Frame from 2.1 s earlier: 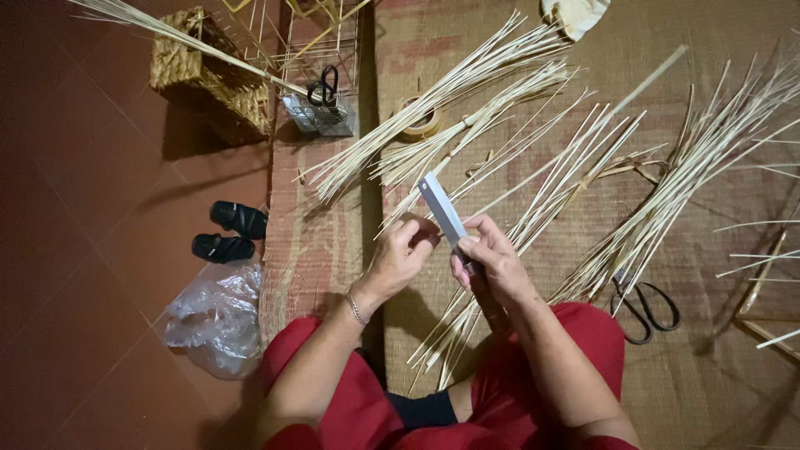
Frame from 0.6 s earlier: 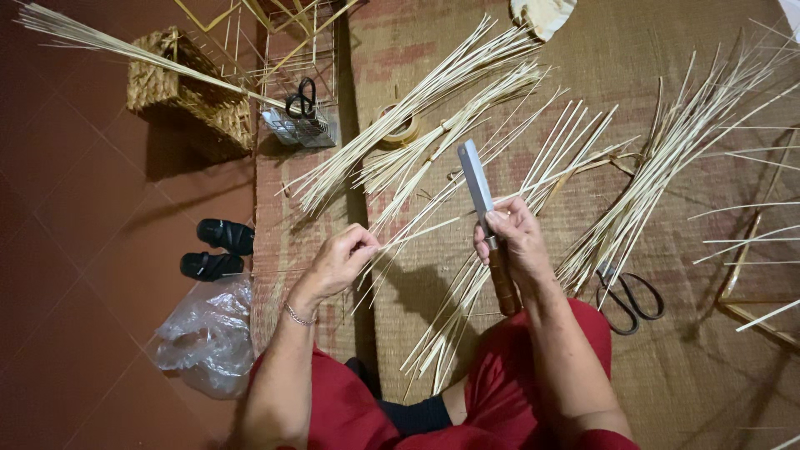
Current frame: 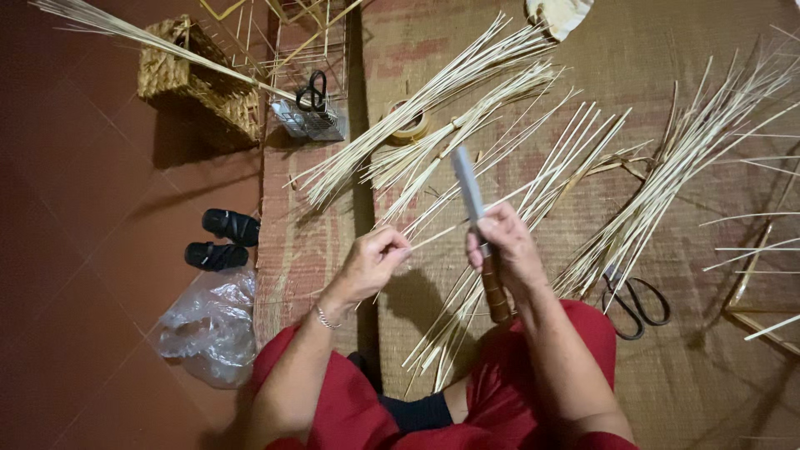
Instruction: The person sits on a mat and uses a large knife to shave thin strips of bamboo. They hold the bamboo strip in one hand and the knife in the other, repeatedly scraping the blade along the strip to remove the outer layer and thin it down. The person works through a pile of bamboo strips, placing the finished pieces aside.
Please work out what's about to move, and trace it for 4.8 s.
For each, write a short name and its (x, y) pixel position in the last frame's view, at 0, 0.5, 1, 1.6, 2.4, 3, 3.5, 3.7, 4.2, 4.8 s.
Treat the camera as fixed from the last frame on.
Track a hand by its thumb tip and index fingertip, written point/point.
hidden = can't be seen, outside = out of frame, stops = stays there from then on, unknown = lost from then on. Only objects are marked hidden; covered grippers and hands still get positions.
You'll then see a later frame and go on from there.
large knife with wooden handle: (481, 235) (512, 224) (528, 219) (487, 232) (494, 232) (540, 222) (494, 246) (498, 235) (509, 241) (574, 212)
thin bamboo strip: (460, 224) (458, 225) (400, 219) (426, 224) (427, 232) (365, 232) (303, 282) (317, 273) (321, 267) (349, 230)
left hand: (409, 249)/(408, 253) (393, 249)/(391, 252) (383, 231)/(387, 236) (412, 234)/(414, 235) (399, 239)/(400, 242) (346, 235)/(348, 238) (402, 231)/(401, 238) (394, 231)/(391, 239) (383, 231)/(381, 234) (358, 228)/(357, 227)
right hand: (481, 217)/(483, 218) (516, 209)/(519, 205) (531, 198)/(529, 198) (486, 214)/(485, 208) (492, 216)/(488, 213) (542, 199)/(541, 177) (489, 220)/(473, 198) (499, 216)/(490, 185) (506, 215)/(501, 184) (586, 196)/(585, 165)

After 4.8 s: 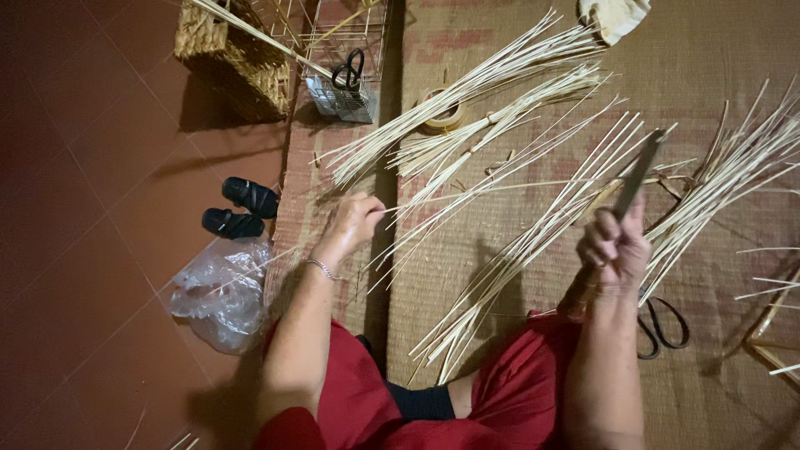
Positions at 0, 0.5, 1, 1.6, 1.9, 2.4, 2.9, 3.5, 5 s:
large knife with wooden handle: (614, 222) (625, 226) (634, 239) (645, 230) (643, 224) (589, 240) (596, 227) (488, 254) (496, 268)
thin bamboo strip: (372, 212) (400, 202) (460, 197) hidden hidden hidden hidden hidden hidden
thin bamboo strip: hidden hidden hidden (521, 234) (521, 232) (481, 187) (395, 203) (325, 245) (326, 240)
left hand: (382, 212)/(381, 210) (405, 196)/(407, 197) (460, 193)/(461, 185) (500, 245)/(497, 248) (511, 240)/(510, 241) (454, 176)/(459, 173) (425, 189)/(434, 189) (442, 218)/(441, 219) (455, 234)/(456, 230)
right hand: (630, 207)/(633, 175) (652, 203)/(643, 181) (665, 203)/(658, 201) (677, 200)/(651, 199) (683, 200)/(641, 188) (590, 209)/(570, 188) (614, 215)/(599, 170) (492, 240)/(470, 212) (513, 251)/(470, 223)

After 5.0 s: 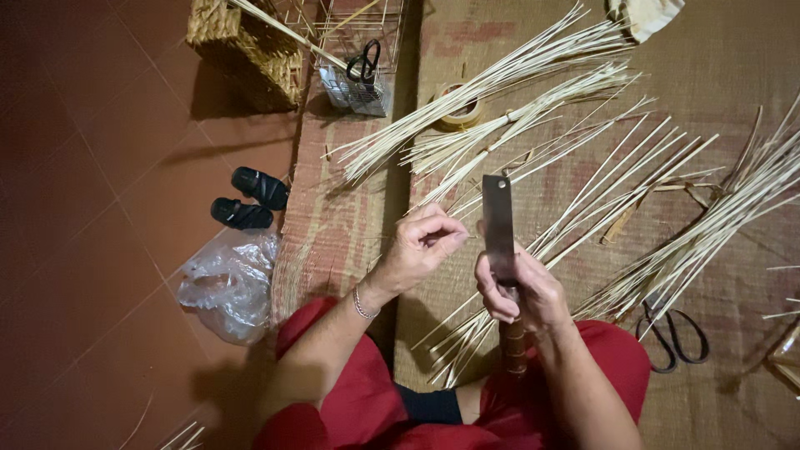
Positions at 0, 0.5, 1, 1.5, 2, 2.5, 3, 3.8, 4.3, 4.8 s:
thin bamboo strip: (331, 240) (314, 238) (322, 242) (316, 246) (319, 245) (326, 252) (313, 245) (317, 256) (326, 252) (329, 254)
right hand: (523, 258)/(479, 226) (525, 262)/(481, 239) (525, 262)/(483, 237) (522, 263)/(479, 240) (519, 264)/(477, 243) (513, 253)/(482, 235) (516, 248)/(474, 241) (522, 241)/(488, 229) (515, 245)/(475, 234) (522, 243)/(486, 227)

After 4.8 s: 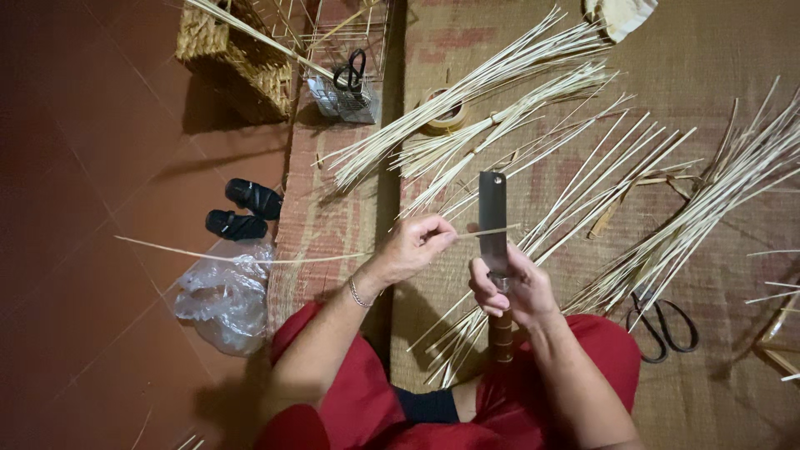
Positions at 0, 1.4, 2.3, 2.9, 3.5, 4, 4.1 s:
large knife with wooden handle: (496, 267) (482, 274) (487, 272) (487, 291) (468, 367) (490, 352) (534, 345)
thin bamboo strip: (319, 259) (370, 259) (382, 250) (433, 252) (447, 339) (444, 323) (469, 307)
left hand: (453, 235)/(455, 237) (458, 238)/(454, 243) (454, 242)/(454, 244) (449, 263)/(447, 261) (441, 350)/(445, 331) (444, 323)/(447, 316) (445, 290)/(444, 282)
right hand: (508, 241)/(472, 227) (490, 243)/(462, 236) (504, 248)/(467, 246) (502, 274)/(470, 268) (511, 373)/(455, 351) (533, 359)/(489, 353) (564, 348)/(508, 345)

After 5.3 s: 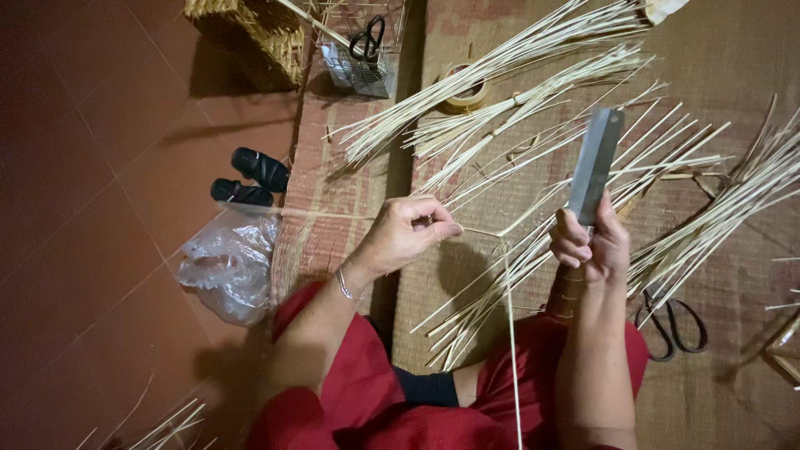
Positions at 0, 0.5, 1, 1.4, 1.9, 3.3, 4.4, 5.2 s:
large knife with wooden handle: (581, 219) (584, 211) (510, 239) (497, 239) (517, 220) (498, 238) (446, 388) (589, 236)
thin bamboo strip: (469, 229) (458, 216) (470, 209) (473, 211) (470, 202) (498, 200) (490, 388) (480, 251)
left hand: (455, 228)/(453, 229) (453, 219)/(455, 217) (464, 211)/(463, 206) (469, 214)/(455, 215) (458, 202)/(460, 198) (467, 204)/(465, 203) (442, 370)/(442, 369) (454, 252)/(454, 251)
right hand: (610, 191)/(573, 190) (612, 182)/(581, 187) (521, 218)/(487, 214) (508, 216)/(481, 218) (528, 195)/(504, 199) (508, 210)/(482, 202) (534, 394)/(478, 379) (621, 213)/(575, 203)

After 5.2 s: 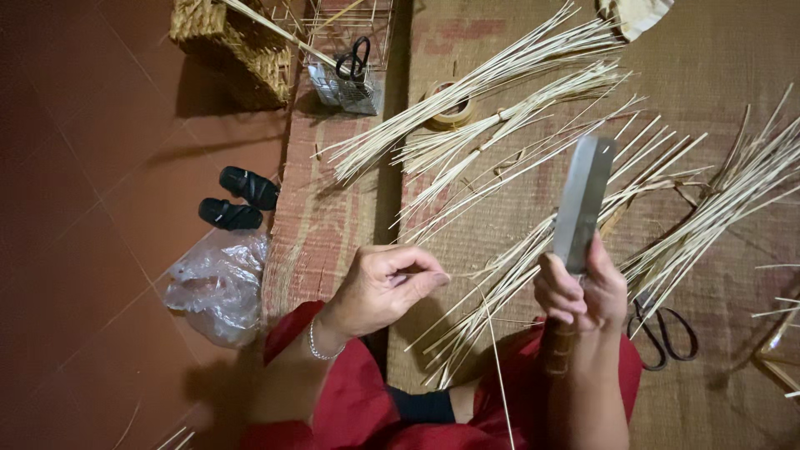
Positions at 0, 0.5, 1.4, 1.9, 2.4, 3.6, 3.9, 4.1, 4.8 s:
large knife with wooden handle: (571, 259) (563, 235) (567, 221) (545, 227) (480, 253) (710, 255) (740, 291) (765, 318) (775, 315)
thin bamboo strip: (469, 275) (455, 266) (436, 266) (421, 219) (432, 154) (438, 207) (473, 170) (504, 183) (451, 91)
left hand: (444, 277)/(443, 276) (448, 266)/(449, 262) (411, 285)/(414, 284) (405, 207)/(410, 206) (427, 207)/(428, 206) (394, 249)/(401, 238) (410, 240)/(411, 239) (411, 217)/(413, 217) (406, 195)/(414, 188)
right hand: (600, 236)/(557, 228) (586, 206)/(555, 205) (592, 191)/(567, 208) (556, 194)/(526, 193) (489, 217)/(458, 225) (766, 260)/(755, 235) outside/(753, 297) outside/(795, 328) outside/(788, 334)

